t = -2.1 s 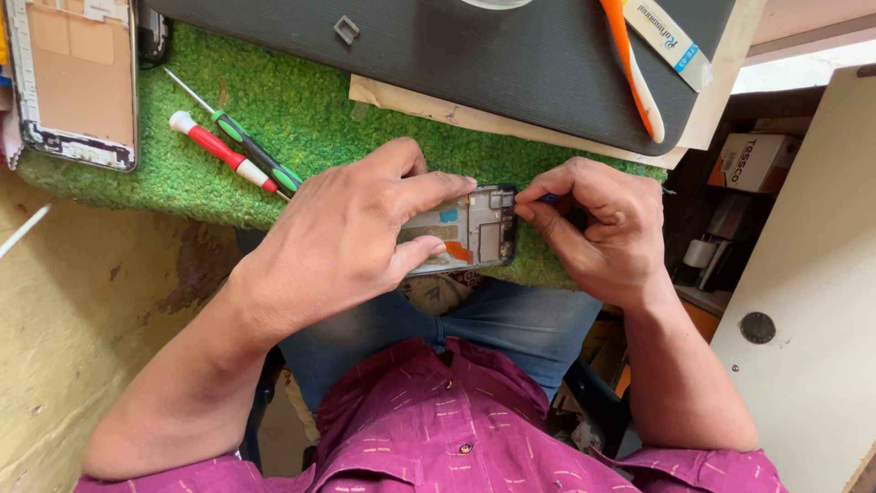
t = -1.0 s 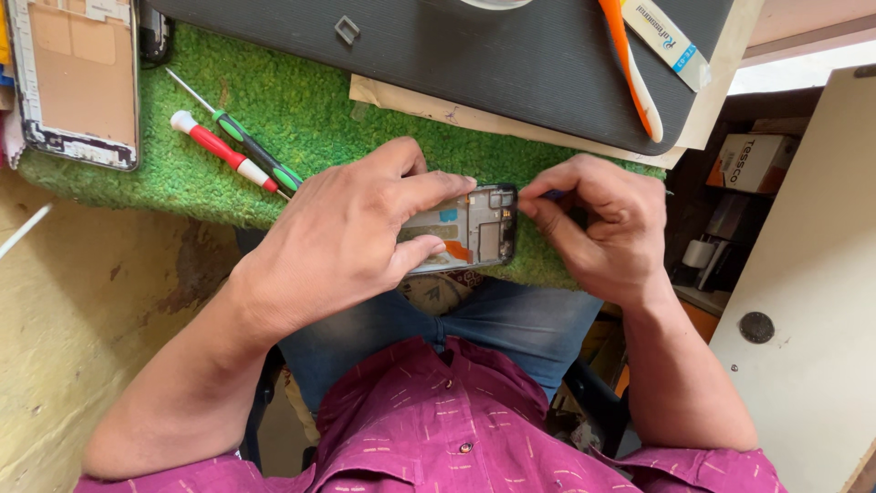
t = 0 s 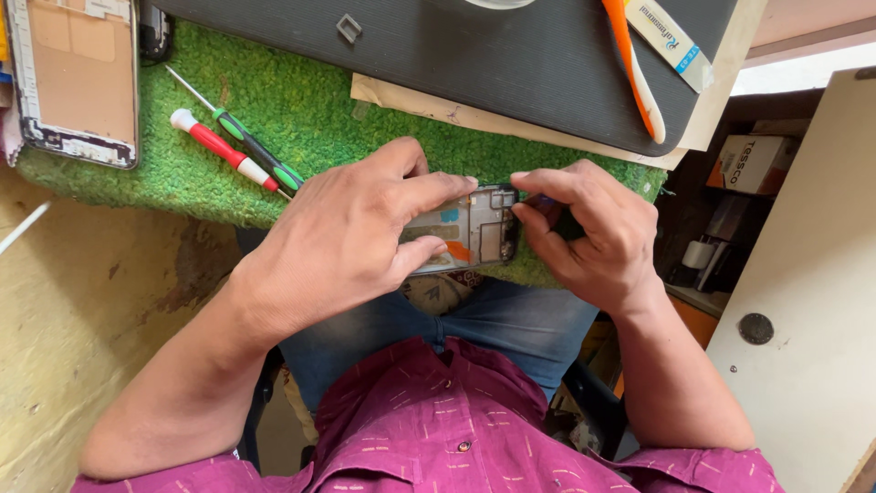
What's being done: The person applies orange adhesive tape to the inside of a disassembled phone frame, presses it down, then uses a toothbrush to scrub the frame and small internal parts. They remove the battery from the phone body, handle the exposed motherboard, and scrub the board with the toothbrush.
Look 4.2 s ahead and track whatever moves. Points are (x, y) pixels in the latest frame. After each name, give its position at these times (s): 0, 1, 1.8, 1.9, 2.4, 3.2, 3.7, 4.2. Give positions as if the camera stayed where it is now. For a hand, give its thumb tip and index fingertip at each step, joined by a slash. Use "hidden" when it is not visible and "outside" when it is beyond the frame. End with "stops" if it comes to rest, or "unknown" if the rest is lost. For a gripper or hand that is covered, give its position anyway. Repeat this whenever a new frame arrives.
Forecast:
small metal blade with blue end: (539, 201) hidden hidden hidden hidden (572, 194) (512, 226) (511, 225)
right hand: (521, 206)/(526, 180) (524, 202)/(536, 191) (528, 209)/(541, 199) (528, 204)/(543, 196) (528, 206)/(542, 198) (541, 198)/(559, 186) (518, 233)/(533, 243) (511, 235)/(527, 249)

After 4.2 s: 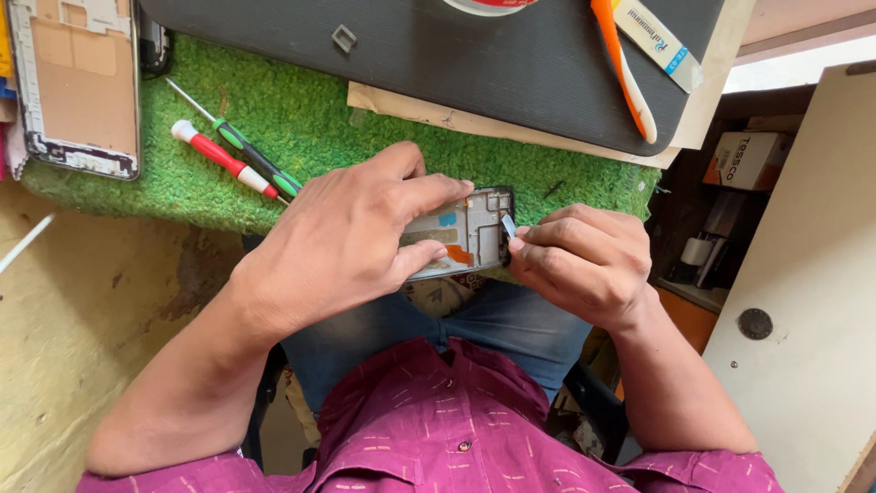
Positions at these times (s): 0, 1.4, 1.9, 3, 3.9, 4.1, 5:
grey phone frame with orange ribbon: (438, 233) (453, 261) (453, 260) (451, 259) (449, 258) (449, 257) (447, 250)
left hand: (438, 255)/(458, 192) (453, 281)/(460, 210) (452, 282)/(458, 212) (452, 282)/(459, 211) (450, 278)/(463, 205) (450, 276)/(463, 206) (449, 269)/(460, 198)
right hand: (510, 236)/(526, 249) (501, 241)/(509, 248) (500, 242)/(507, 250) (500, 244)/(508, 247) (547, 212)/(563, 210) (547, 219)/(556, 212) (535, 192)/(548, 179)

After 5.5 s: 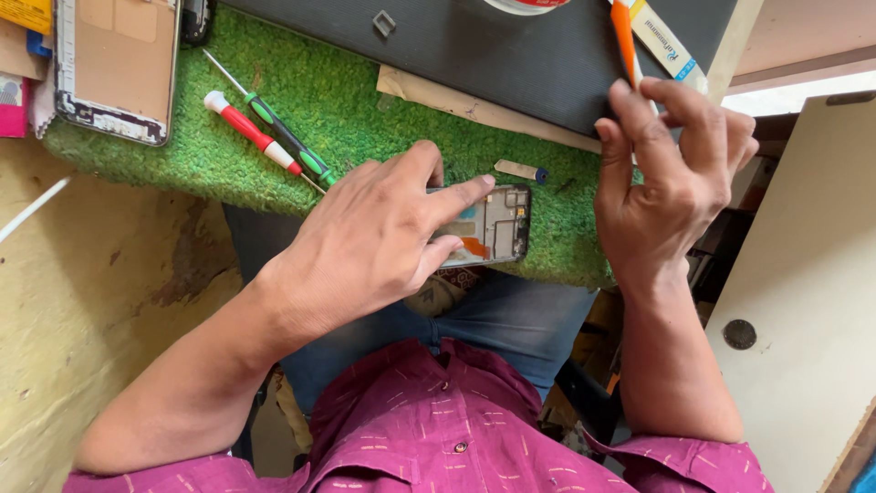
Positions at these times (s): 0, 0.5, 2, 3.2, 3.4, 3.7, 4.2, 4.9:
orange and white toothbrush: (626, 44) (645, 84) (588, 220) (591, 199) (577, 220) (577, 225) (574, 249) (596, 198)
left hand: (453, 248)/(483, 184) (446, 246)/(478, 183) (438, 226)/(478, 176) stops
right hand: (608, 123)/(627, 99) (681, 153)/(681, 114) (646, 228)/(609, 204) (639, 216)/(607, 190) (629, 233)/(585, 210) (625, 239)/(588, 220) (624, 249)/(583, 228) (641, 215)/(606, 195)

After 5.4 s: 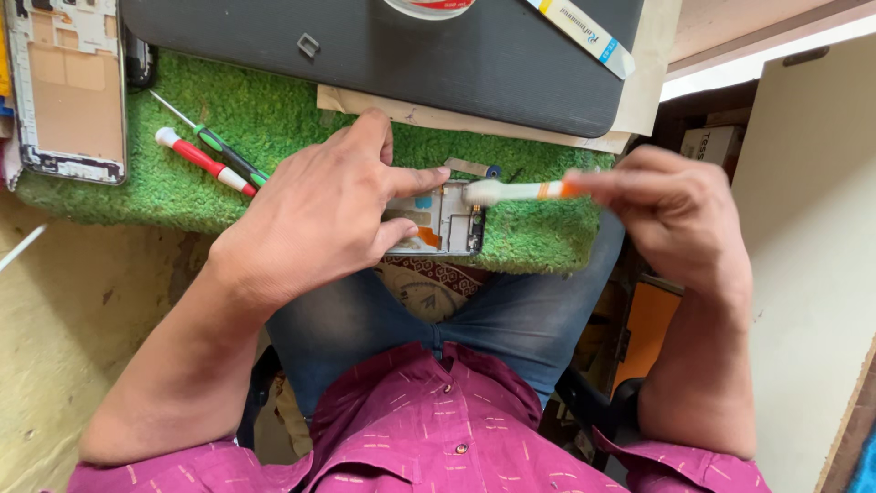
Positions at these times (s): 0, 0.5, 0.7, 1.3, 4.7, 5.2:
grey phone frame with orange ribbon: (418, 215) (418, 215) (416, 215) (454, 313) (389, 201) (389, 201)
orange and white toothbrush: (560, 189) (551, 216) (595, 163) (691, 55) (546, 31) (546, 31)
left hand: (405, 232)/(437, 179) (408, 231)/(436, 179) (410, 243)/(437, 176) (409, 369)/(491, 251) unknown
right hand: (612, 202)/(568, 190) (608, 211)/(564, 196) (647, 167)/(629, 147) (692, 120)/(714, 77) (544, 83)/(539, 23) (437, 238)/(445, 183)

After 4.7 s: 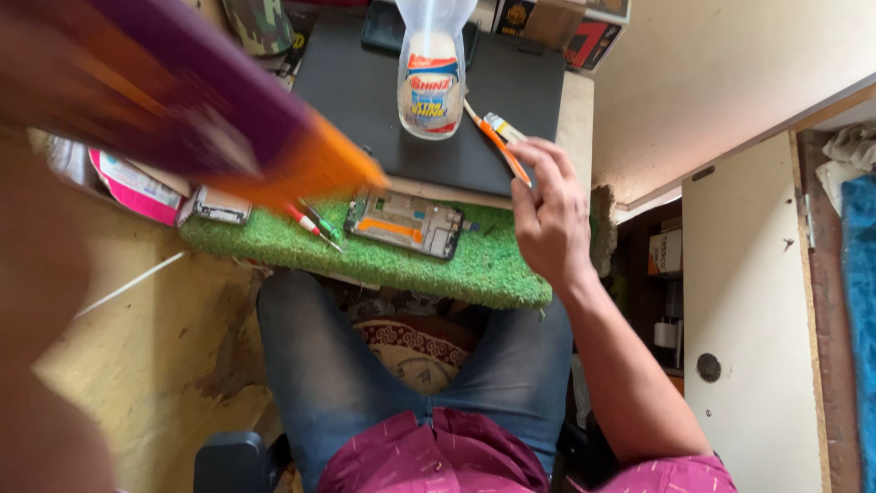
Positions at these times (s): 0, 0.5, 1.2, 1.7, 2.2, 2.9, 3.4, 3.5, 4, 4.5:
grey phone frame with orange ribbon: (404, 222) (404, 222) (404, 222) (404, 222) (404, 222) (404, 222) (404, 222) (404, 222) (404, 222) (445, 223)
purple and orange display pouch: (192, 110) (404, 287) (409, 298) (331, 233) (325, 96) stops
phone with exposed motherboard and battery: hidden hidden hidden (508, 222) (489, 240) (430, 220) (433, 237) (434, 237) (443, 257) (403, 224)
black and orange flex cable: hidden hidden hidden (521, 201) (494, 219) (454, 230) (456, 246) (457, 246) (460, 263) (428, 236)
left hand: (167, 109)/(144, 101) (416, 299)/(426, 252) (407, 341)/(445, 309) (330, 253)/(354, 231) (377, 165)/(362, 139) (447, 246)/(434, 207) (448, 262)/(441, 218) (450, 259)/(442, 218) (460, 270)/(455, 241) (424, 243)/(416, 211)
right hand: (515, 185)/(506, 150) (439, 279)/(446, 239) (458, 295)/(459, 276) (575, 191)/(559, 193) (554, 194)/(532, 198) (461, 286)/(465, 268) (471, 286)/(473, 292) (469, 290)/(471, 295) (487, 271)/(495, 265) (462, 274)/(475, 224)

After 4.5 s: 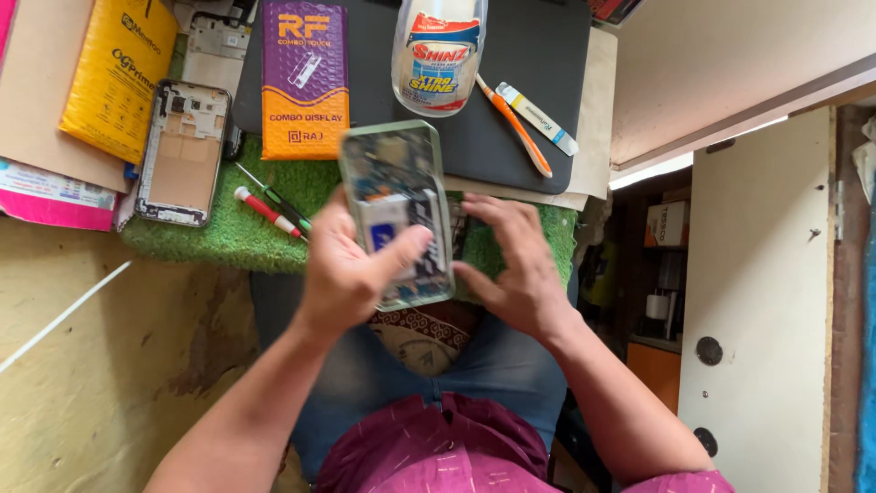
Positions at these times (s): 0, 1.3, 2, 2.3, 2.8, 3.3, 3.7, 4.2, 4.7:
grey phone frame with orange ribbon: (454, 226) (316, 89) stops
phone with exposed motherboard and battery: (397, 215) (290, 186) (415, 228) (424, 238) (447, 256) (446, 257) (448, 258) (441, 249) (420, 222)
black and orange flex cable: (427, 229) (330, 197) (434, 242) (443, 252) (460, 270) (461, 272) (462, 276) (463, 275) (483, 271)
left hand: (423, 237)/(411, 198) (328, 201)/(318, 175) (437, 239)/(426, 203) (444, 246)/(435, 208) (461, 269)/(453, 235) (461, 268)/(451, 233) (462, 270)/(450, 239) (443, 241)/(447, 223) (440, 244)/(423, 200)
right hand: (460, 262)/(476, 208) (505, 153)/(506, 146) (492, 212)/(493, 206) (488, 220)/(488, 211) (470, 246)/(477, 233) (469, 249)/(475, 234) (473, 248)/(482, 237) (470, 266)/(488, 226) (470, 274)/(463, 258)

